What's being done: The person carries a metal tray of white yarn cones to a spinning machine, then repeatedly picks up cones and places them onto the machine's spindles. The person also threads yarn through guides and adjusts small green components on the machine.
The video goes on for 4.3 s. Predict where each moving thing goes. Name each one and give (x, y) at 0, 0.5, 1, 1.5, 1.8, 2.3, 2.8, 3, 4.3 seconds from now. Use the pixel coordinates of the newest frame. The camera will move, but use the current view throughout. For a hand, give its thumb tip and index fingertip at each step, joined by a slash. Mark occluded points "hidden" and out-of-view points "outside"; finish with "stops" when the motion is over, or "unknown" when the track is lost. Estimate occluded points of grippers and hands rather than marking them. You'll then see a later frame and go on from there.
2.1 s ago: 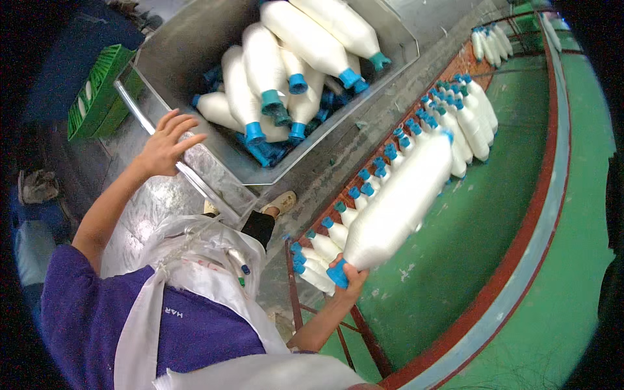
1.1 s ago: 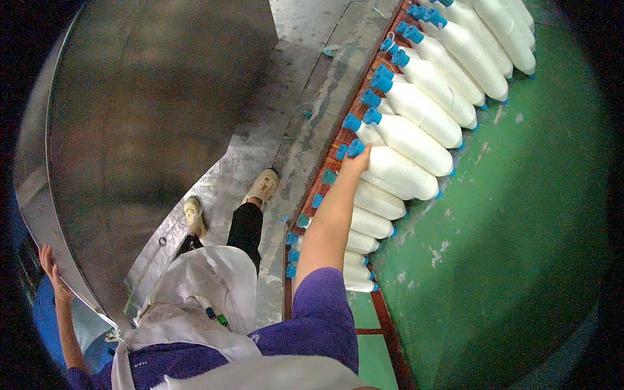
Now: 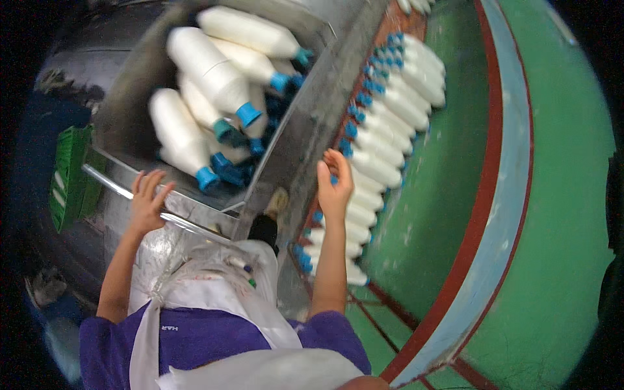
metal cart with handle: (210, 117) (190, 152) (200, 137) (187, 126) (186, 136) (204, 135) (204, 151) (214, 119) (198, 85)
white yarn cone with blue core: (376, 168) (375, 169) (380, 186) (335, 130) (183, 114) stops
white yarn cone with blue core: hidden hidden hidden hidden hidden (377, 146) (376, 148) (387, 156) (89, 62)
left hand: (161, 207)/(170, 182) (121, 235)/(124, 220) (136, 233)/(133, 222) (158, 206)/(172, 182) (157, 204)/(169, 180) (136, 223)/(140, 202) (132, 252)/(131, 232) (152, 243)/(151, 221) (160, 205)/(155, 196)
right hand: (319, 165)/(329, 153) (352, 155)/(347, 160) (376, 203)/(372, 207) (321, 223)/(330, 196) (277, 166)/(290, 145) (337, 157)/(337, 161) (356, 144)/(350, 142) (379, 170)/(376, 173) (268, 181)/(261, 155)

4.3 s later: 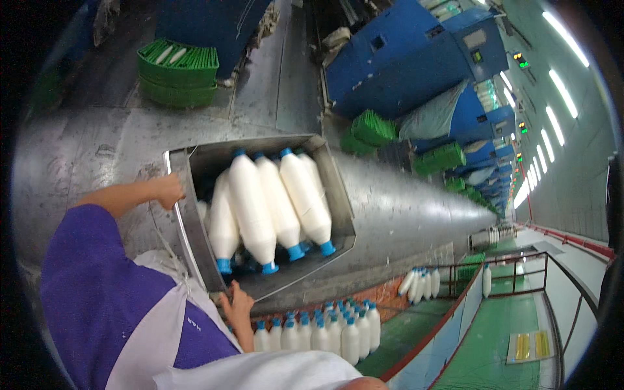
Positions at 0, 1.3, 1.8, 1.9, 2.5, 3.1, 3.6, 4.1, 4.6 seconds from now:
metal cart with handle: (263, 214) (275, 183) (255, 161) (247, 154) (187, 120) (133, 93) (120, 68) (122, 41) (131, 24)
left hand: (168, 206)/(173, 198) (273, 274)/(265, 263) (309, 221)/(300, 201) (306, 211)/(296, 192) (245, 161)/(228, 140) (154, 125)/(142, 105) (112, 109)/(110, 88) (96, 76)/(102, 57) (101, 43)/(110, 29)
right hand: (219, 294)/(233, 281) (341, 230)/(337, 214) (335, 171)/(324, 160) (328, 160)/(318, 149) (270, 110)/(254, 99) (199, 77)/(183, 69) (168, 75)/(157, 64) (154, 60)/(149, 48) (147, 39)/(147, 27)

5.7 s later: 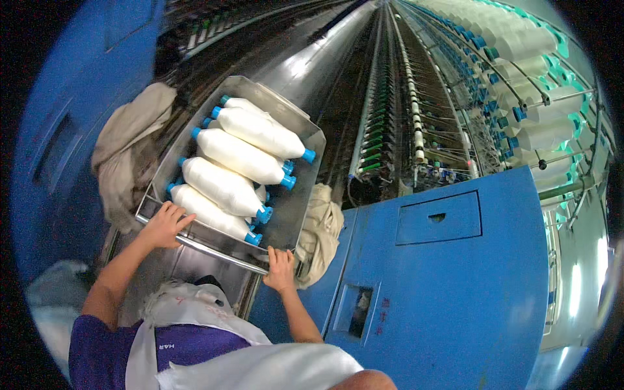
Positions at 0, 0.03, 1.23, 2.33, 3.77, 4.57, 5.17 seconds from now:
metal cart with handle: (234, 174) (236, 171) (284, 93) (328, 54) (328, 54) (328, 54) (336, 42)
white yarn cone with blue core: (221, 187) (221, 187) (221, 187) (221, 187) (221, 187) (221, 187) (332, 44)
nearly empty blue bobbin: hidden hidden hidden hidden outside (359, 26) (349, 34)
left hand: (177, 245)/(193, 216) (179, 239)/(195, 210) (272, 84)/(287, 72) (291, 11)/(287, 7) outside (339, 46)/(338, 42) (333, 54)/(336, 46)
right hand: (267, 273)/(270, 248) (268, 267)/(271, 242) (317, 117)/(323, 104) (320, 62)/(322, 53) outside (353, 41)/(354, 35) (347, 52)/(343, 52)

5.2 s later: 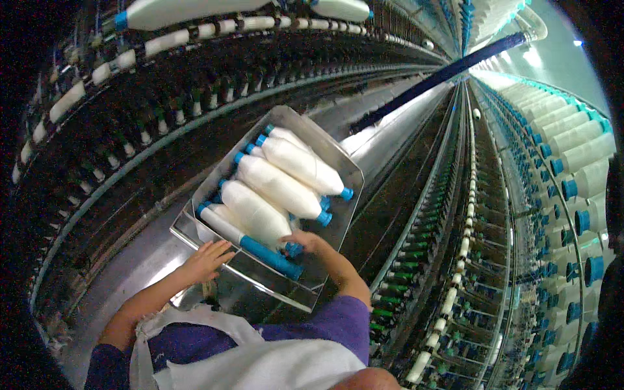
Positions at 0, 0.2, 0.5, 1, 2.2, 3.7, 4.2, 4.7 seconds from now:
metal cart with handle: (273, 205) (266, 211) (43, 179) stops
white yarn cone with blue core: (255, 213) (256, 217) (262, 202) (55, 191) hidden hidden hidden hidden
left hand: (217, 275)/(232, 253) (220, 269)/(232, 248) (225, 243)/(223, 217) (57, 287)/(59, 225) unknown
right hand: (282, 250)/(278, 242) (282, 256)/(279, 249) (294, 285)/(306, 257) (125, 302)/(113, 265) unknown

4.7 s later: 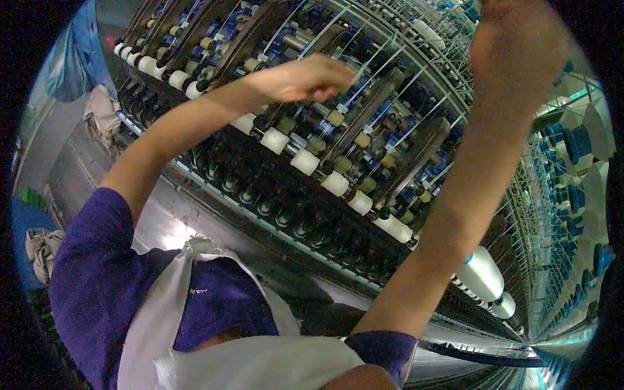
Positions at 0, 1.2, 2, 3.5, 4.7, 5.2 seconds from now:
left hand: (351, 83)/(355, 79) (326, 65)/(312, 83) (340, 78)/(331, 80) (213, 62)/(225, 65) (207, 32)/(215, 38) (257, 288)/(268, 294)

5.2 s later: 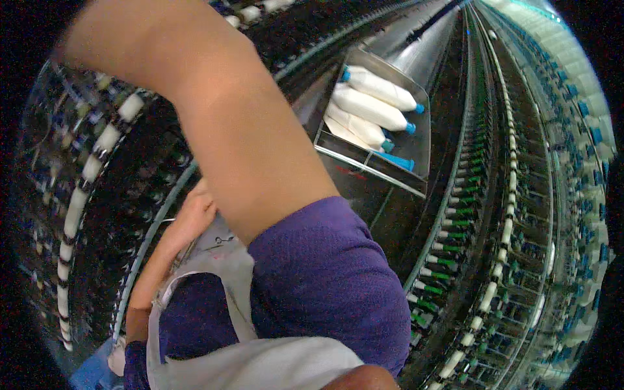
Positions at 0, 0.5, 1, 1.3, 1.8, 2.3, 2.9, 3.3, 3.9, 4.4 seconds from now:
white yarn cone with blue core: (382, 90) (382, 90) (382, 90) (382, 90) (382, 90) (382, 90) (382, 90) (378, 94) (384, 112) (471, 222)
white yarn cone with blue core: (371, 109) (367, 110) (360, 122) (381, 124) (467, 179) (536, 216) (530, 221) (533, 216) stops
left hand: (219, 197)/(227, 187) (301, 213)/(309, 203) (331, 203)/(332, 196) (358, 146)/(367, 159) (458, 142)/(467, 161) (357, 229)/(364, 216) (381, 101)/(374, 101) (351, 85)/(355, 94) (356, 90)/(366, 100) (460, 210)/(471, 233)
right hand: (61, 218)/(57, 189) (394, 126)/(403, 114) (393, 149)/(391, 142) (405, 157)/(398, 159) (423, 235)/(422, 224) (512, 255)/(521, 259) (522, 256)/(542, 255) (434, 131)/(434, 115) (402, 151)/(402, 148) (427, 296)/(412, 264)

